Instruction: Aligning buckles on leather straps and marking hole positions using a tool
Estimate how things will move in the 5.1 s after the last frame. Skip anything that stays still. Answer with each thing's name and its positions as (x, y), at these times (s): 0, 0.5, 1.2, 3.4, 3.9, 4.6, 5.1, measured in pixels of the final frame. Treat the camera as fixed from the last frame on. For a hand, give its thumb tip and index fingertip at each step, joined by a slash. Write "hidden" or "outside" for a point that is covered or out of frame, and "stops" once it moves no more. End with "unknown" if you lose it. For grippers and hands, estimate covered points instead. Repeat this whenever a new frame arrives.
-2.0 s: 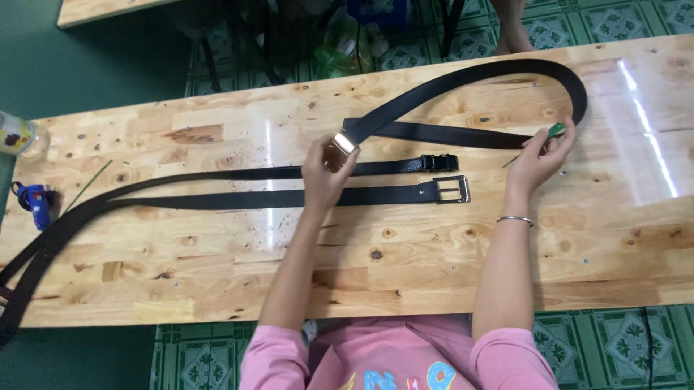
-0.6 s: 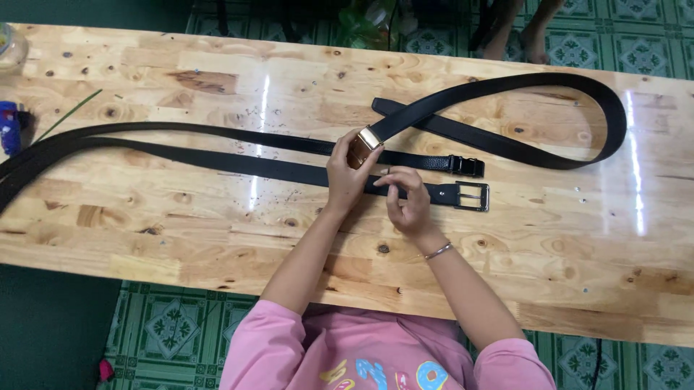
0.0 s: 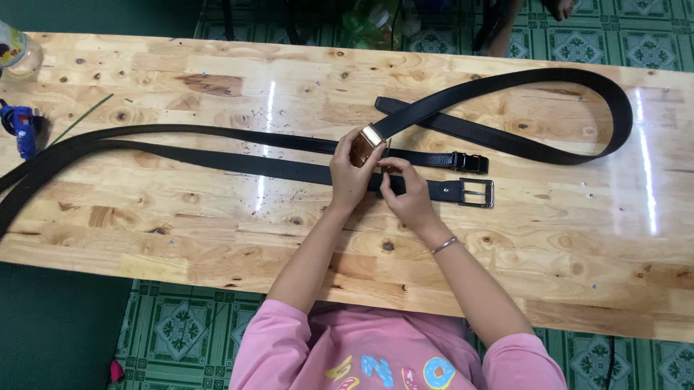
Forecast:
green-handled screwdriver: (387, 173) (399, 166) (396, 174) (400, 179) (396, 173) (406, 174) (406, 175)
left hand: (384, 146)/(362, 126) (384, 146)/(363, 126) (388, 154)/(375, 128) (384, 153)/(389, 129) (384, 155)/(372, 121) (389, 157)/(383, 129) (391, 159)/(383, 130)
right hand: (384, 174)/(381, 161) (399, 172)/(385, 162) (403, 169)/(392, 169) unknown

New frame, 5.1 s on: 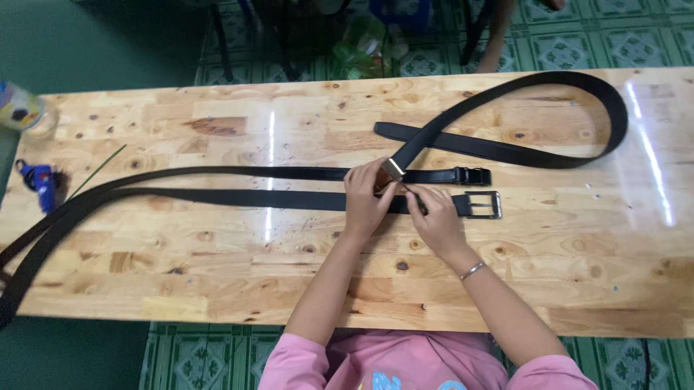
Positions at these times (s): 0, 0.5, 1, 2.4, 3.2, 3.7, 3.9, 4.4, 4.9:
green-handled screwdriver: (413, 197) (436, 187) (444, 180) (448, 182) (483, 172) outside (459, 123) (462, 122) (465, 121)
small pack with bright green top: hidden outside hidden (12, 222) (408, 169) (416, 169) (416, 169) (467, 52) hidden
small brown lighter-like item: hidden outside hidden hidden (448, 174) hidden hidden hidden hidden
left hand: (396, 183)/(386, 157) (370, 182)/(351, 148) outside (42, 215)/(12, 236) (414, 175)/(396, 155) (421, 180)/(408, 160) (416, 191)/(401, 152) (426, 180)/(399, 146) (407, 176)/(397, 157)
right hand: (407, 195)/(404, 188) (434, 184)/(427, 185) (444, 181)/(438, 184) (450, 185)/(439, 184) (453, 171)/(461, 166) outside (425, 133)/(426, 126) (475, 63)/(473, 70) (471, 129)/(464, 123)

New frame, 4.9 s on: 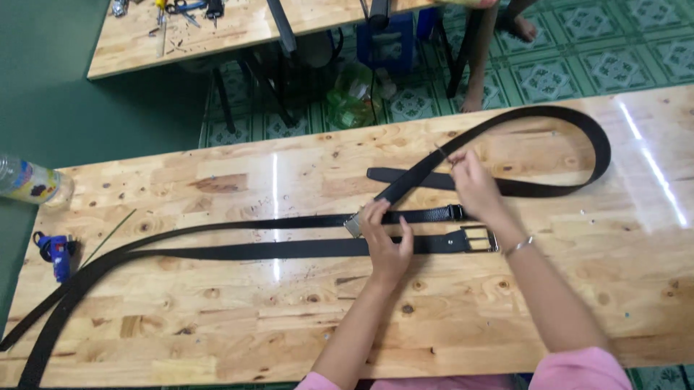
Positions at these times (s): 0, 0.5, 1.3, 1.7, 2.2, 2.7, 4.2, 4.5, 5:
green-handled screwdriver: (450, 160) (433, 216) (423, 244) (413, 249) (406, 241) (409, 239) (419, 238) stops
left hand: (401, 218)/(388, 203) (389, 219)/(369, 200) (384, 223)/(361, 201) (380, 224)/(356, 201) (390, 228)/(379, 209) (392, 230)/(381, 208) (397, 233)/(386, 206) stops
right hand: (457, 167)/(450, 162) (422, 214)/(426, 210) (421, 247)/(418, 239) (408, 252)/(406, 242) (405, 245)/(397, 232) (403, 235)/(398, 238) (405, 229)/(401, 237) (409, 227)/(404, 237) (412, 228)/(405, 234)

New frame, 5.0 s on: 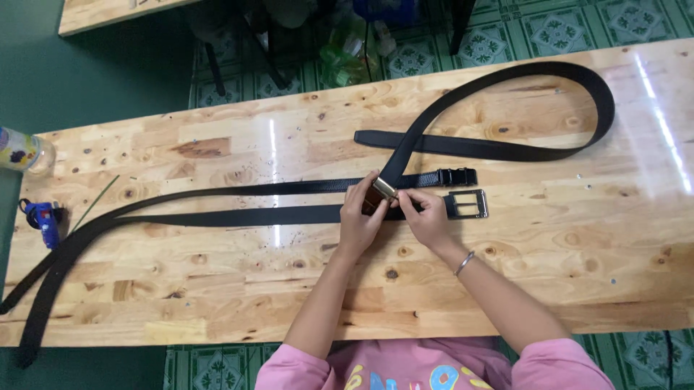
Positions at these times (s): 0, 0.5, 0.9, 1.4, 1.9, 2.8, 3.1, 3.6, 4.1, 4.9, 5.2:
green-handled screwdriver: (412, 203) (411, 200) (410, 205) (403, 200) (410, 194) (407, 197) (408, 196) (409, 197) (408, 191) (417, 185) (414, 193)
left hand: (385, 198)/(375, 169) (388, 197)/(377, 170) (395, 200)/(380, 172) (388, 196)/(371, 168) (384, 195)/(372, 166) (389, 200)/(378, 172) (388, 200)/(377, 174) (390, 200)/(377, 172) (378, 188)/(370, 170) (384, 195)/(361, 164) (386, 197)/(369, 172)
right hand: (399, 193)/(392, 200) (400, 193)/(393, 201) (409, 182)/(401, 202) (393, 191)/(396, 206) (400, 184)/(399, 200) (414, 181)/(408, 195) (413, 181)/(407, 193) (412, 181)/(410, 194) (415, 178)/(412, 191) (420, 171)/(419, 183) (396, 187)/(404, 186)

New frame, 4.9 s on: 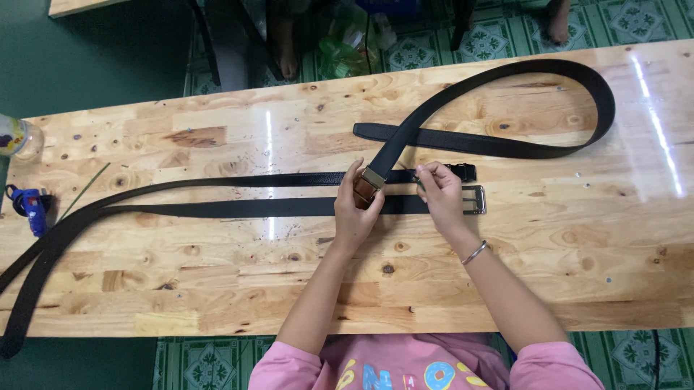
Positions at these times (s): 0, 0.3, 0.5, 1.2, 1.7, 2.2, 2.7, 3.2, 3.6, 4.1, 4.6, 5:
green-handled screwdriver: (416, 180) (413, 188) (412, 188) (445, 167) (441, 165) (440, 165) (526, 150) (533, 135) (483, 142) (436, 161) stops
left hand: (382, 190)/(360, 157) (384, 192)/(368, 165) (383, 191)/(369, 163) (366, 185)/(355, 159) (372, 184)/(357, 160) (370, 183)/(366, 169) (370, 184)/(365, 173) (368, 185)/(365, 173) (370, 185)/(365, 171) (283, 188)/(258, 178) (303, 183)/(267, 168) (321, 181)/(285, 165)
right hand: (419, 166)/(418, 178) (394, 181)/(403, 181) (398, 184)/(405, 184) (451, 147)/(438, 156) (445, 149)/(432, 156) (444, 149)/(432, 155) (548, 136)/(542, 134) (534, 139)/(525, 141) (486, 143)/(476, 154) (434, 162)/(433, 166) stops

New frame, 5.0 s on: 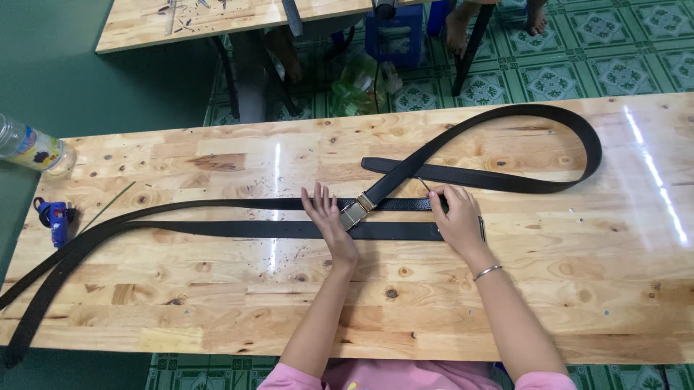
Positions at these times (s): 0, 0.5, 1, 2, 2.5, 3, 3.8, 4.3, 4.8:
green-handled screwdriver: (435, 195) (434, 195) (436, 195) (436, 195) (435, 196) (464, 177) (437, 194) (430, 209) (407, 220)
left hand: (332, 205)/(300, 189) (340, 205)/(301, 188) (378, 212)/(370, 184) (374, 212)/(373, 199) (373, 212)/(372, 199) (373, 212)/(373, 199) (373, 212)/(370, 195) (382, 210)/(366, 187) (378, 210)/(362, 186)
right hand: (432, 195)/(434, 199) (431, 195)/(434, 199) (431, 194)/(433, 199) (431, 194)/(433, 198) (430, 194)/(433, 198) (468, 180)/(460, 188) (435, 192)/(436, 197) (417, 203)/(418, 203) (400, 218)/(396, 214)

